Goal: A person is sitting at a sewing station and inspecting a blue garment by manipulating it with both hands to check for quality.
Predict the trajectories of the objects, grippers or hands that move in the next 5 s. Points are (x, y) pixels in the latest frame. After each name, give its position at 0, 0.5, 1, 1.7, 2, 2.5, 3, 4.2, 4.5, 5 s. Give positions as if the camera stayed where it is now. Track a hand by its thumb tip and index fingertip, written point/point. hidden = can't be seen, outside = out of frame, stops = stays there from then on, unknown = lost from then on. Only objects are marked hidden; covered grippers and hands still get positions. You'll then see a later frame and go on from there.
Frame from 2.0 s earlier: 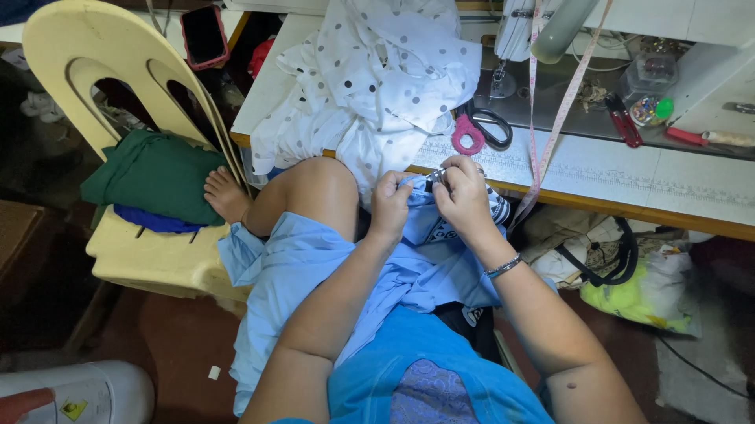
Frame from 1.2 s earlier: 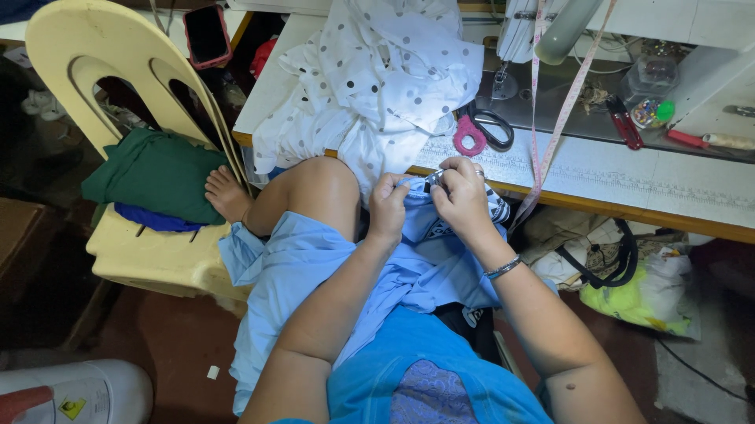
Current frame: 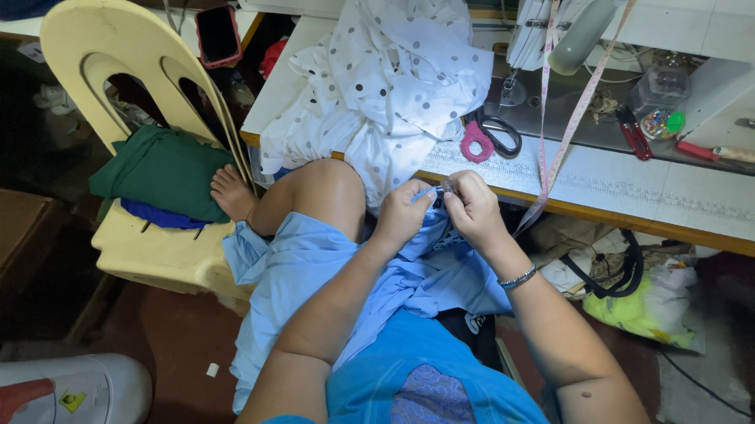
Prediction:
left hand: (431, 191)/(434, 193) (432, 189)/(432, 193) (433, 190)/(432, 194) (429, 192)/(429, 193) (427, 192)/(430, 190) (422, 193)/(424, 190) (421, 192)/(419, 193) (432, 194)/(437, 192) stops

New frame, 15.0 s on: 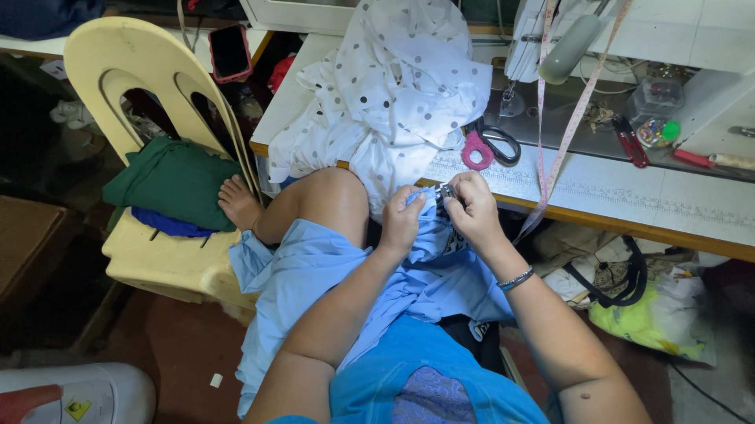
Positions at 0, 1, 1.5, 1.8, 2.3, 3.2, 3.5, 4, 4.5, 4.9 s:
left hand: (422, 193)/(426, 197) (424, 191)/(428, 196) (422, 192)/(424, 195) (422, 192)/(424, 195) (418, 190)/(422, 194) (449, 207)/(438, 204) (436, 200)/(437, 200) (427, 197)/(432, 199) stops

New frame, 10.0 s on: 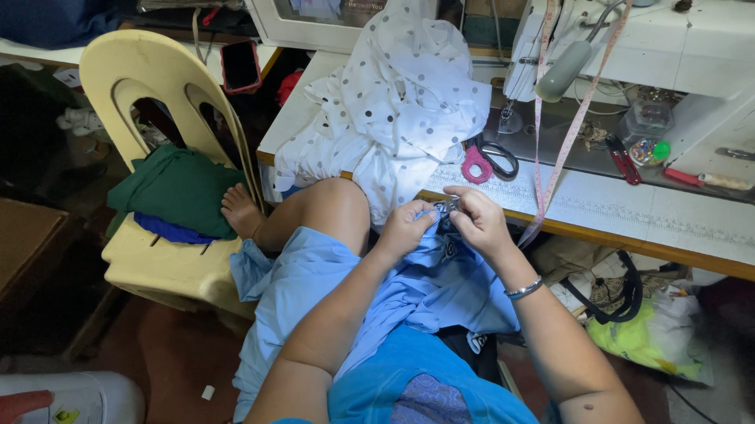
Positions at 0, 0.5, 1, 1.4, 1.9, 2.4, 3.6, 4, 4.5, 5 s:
left hand: (434, 213)/(438, 214) (428, 209)/(437, 210) (430, 207)/(436, 207) (425, 205)/(430, 208) (424, 204)/(429, 208) (419, 203)/(424, 209) (429, 216)/(434, 218) (429, 209)/(435, 214) stops

